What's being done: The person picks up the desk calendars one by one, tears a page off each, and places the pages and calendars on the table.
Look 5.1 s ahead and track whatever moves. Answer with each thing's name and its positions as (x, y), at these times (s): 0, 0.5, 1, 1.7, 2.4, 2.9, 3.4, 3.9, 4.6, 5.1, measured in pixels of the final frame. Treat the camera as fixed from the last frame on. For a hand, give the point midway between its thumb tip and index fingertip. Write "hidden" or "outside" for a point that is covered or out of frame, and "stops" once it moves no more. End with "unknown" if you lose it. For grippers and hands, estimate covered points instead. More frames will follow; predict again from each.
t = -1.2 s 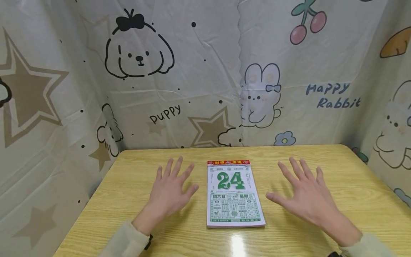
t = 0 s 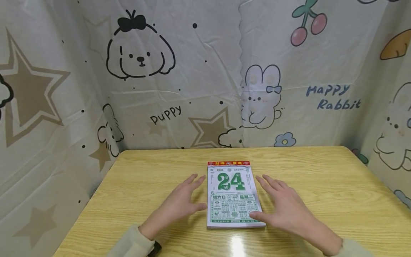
white calendar page with green number 24: (233, 195) (233, 195) (233, 195) (232, 194) (232, 192) (234, 185) (238, 182) (240, 184) (243, 183) (245, 183)
left hand: (205, 188) (205, 191) (207, 193) (208, 196) (208, 196) (209, 196) stops
right hand: (251, 192) (239, 197) (231, 203) (227, 208) (230, 206) (240, 192) (239, 193) (246, 185) (252, 180) (253, 176)

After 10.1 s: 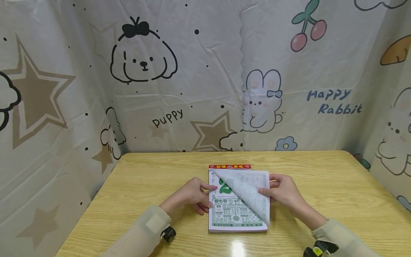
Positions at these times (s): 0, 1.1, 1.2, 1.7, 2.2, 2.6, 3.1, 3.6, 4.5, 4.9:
white calendar page with green number 24: (250, 188) (251, 188) (251, 188) (252, 188) (254, 187) (258, 187) (258, 185) (259, 186) (263, 186) (264, 187)
right hand: (258, 184) (261, 183) (261, 183) (262, 183) (263, 183) (269, 183) (271, 183) (271, 183) (275, 184) (278, 184)

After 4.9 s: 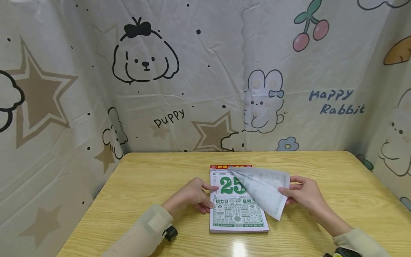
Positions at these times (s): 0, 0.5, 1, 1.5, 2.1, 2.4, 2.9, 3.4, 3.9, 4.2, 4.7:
white calendar page with green number 24: (266, 187) (269, 189) (270, 190) (271, 189) (273, 189) (273, 189) (278, 191) (282, 190) (284, 187) stops
right hand: (279, 185) (283, 185) (286, 185) (287, 186) (290, 187) (290, 187) (297, 188) (300, 188) (304, 188) stops

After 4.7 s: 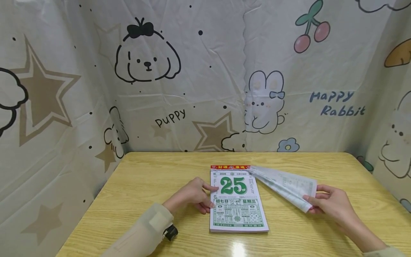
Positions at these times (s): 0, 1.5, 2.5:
white calendar page with green number 24: (286, 186) (317, 165) (294, 198)
right hand: (306, 191) (335, 178) (285, 192)

